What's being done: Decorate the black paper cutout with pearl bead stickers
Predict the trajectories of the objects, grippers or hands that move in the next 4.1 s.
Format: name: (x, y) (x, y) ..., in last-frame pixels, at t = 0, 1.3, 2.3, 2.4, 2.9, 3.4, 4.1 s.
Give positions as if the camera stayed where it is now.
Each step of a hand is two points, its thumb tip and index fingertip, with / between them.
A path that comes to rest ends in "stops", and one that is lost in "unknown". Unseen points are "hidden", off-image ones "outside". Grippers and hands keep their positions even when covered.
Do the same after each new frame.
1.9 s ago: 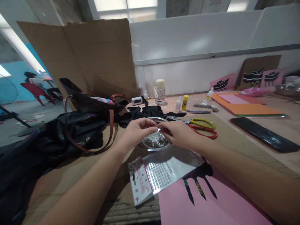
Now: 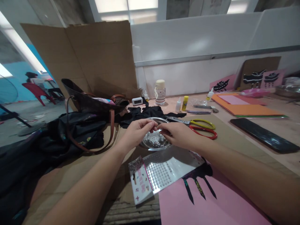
round steel bowl: (156, 134) (156, 134) (156, 134) (156, 134) (156, 134) (153, 133) (158, 122)
left hand: (156, 123)/(157, 127) (156, 124)/(158, 121) (156, 125)/(156, 123) (156, 124)/(157, 123) (155, 123)/(157, 118) (132, 114)/(133, 113) (130, 122)/(129, 125)
right hand: (162, 133)/(159, 133) (162, 133)/(159, 134) (162, 135)/(156, 134) (162, 135)/(157, 134) (161, 135)/(160, 138) (157, 137)/(156, 138) (162, 130)/(162, 133)

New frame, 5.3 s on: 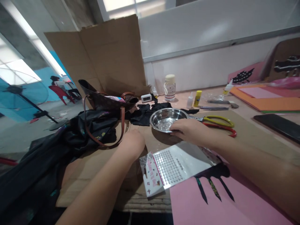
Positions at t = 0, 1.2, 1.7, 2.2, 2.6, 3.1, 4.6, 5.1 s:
round steel bowl: (169, 121) (167, 122) (167, 130) (167, 131) (168, 130) (169, 131) (165, 129) (168, 129)
left hand: (138, 140)/(140, 138) (138, 131)/(135, 136) (152, 124)/(153, 118) (152, 123)/(155, 116) (152, 123)/(155, 117) (153, 124)/(155, 117) (153, 125)/(158, 120) (153, 124)/(158, 120)
right hand: (172, 132)/(173, 135) (172, 135)/(174, 138) (171, 129)/(165, 130) (172, 131)/(167, 131) (172, 136)/(169, 137) (174, 126)/(169, 126) (169, 127)/(167, 122) (172, 121)/(167, 116)

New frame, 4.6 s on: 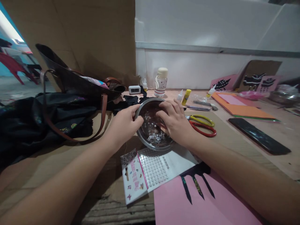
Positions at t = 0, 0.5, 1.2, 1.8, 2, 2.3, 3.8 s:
left hand: (141, 118)/(147, 113) (142, 118)/(147, 114) (140, 119)/(145, 111) (140, 118)/(146, 107) (140, 118)/(139, 107) (149, 115)/(149, 116) (155, 120)/(155, 125)
right hand: (158, 122)/(156, 117) (161, 117)/(158, 111) (168, 107)/(163, 107) (170, 106)/(165, 109) (166, 109)/(163, 113) (164, 117)/(158, 115) (158, 122)/(156, 120)

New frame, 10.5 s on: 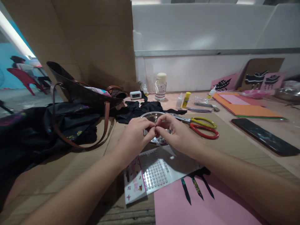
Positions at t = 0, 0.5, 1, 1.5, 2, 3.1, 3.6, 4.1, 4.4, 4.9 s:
left hand: (156, 129)/(157, 134) (158, 127)/(160, 131) (157, 125)/(159, 125) (152, 126)/(152, 122) (152, 129)/(153, 128) (149, 129)/(152, 128) (149, 129)/(152, 128) (149, 129)/(153, 129) (149, 129)/(151, 124) (136, 123)/(138, 112)
right hand: (156, 129)/(158, 127) (158, 126)/(157, 126) (161, 128)/(154, 124) (169, 146)/(167, 147) (166, 156)/(166, 158) (169, 158)/(164, 160) (169, 159)/(166, 161) (168, 159)/(163, 161) (169, 152)/(164, 154) (159, 124)/(155, 127)

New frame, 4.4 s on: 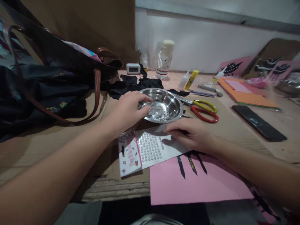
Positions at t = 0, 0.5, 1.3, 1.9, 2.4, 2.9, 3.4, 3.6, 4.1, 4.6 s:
small pearl bead sticker: hidden hidden hidden hidden hidden hidden (155, 111) (159, 103) stops
left hand: (149, 107)/(152, 102) (134, 100)/(137, 86) (137, 99)/(155, 86) (137, 98)/(155, 86) (137, 98)/(152, 86) (137, 98)/(153, 87) (135, 99)/(150, 89) (138, 104)/(146, 95) (153, 103)/(155, 95) (155, 104)/(159, 96)
right hand: (169, 132)/(163, 134) (161, 102)/(156, 105) (162, 106)/(157, 106) (159, 110)/(150, 106) (159, 108)/(155, 111) (155, 123)/(151, 122) (158, 113)/(156, 113) (158, 105)/(158, 106) stops

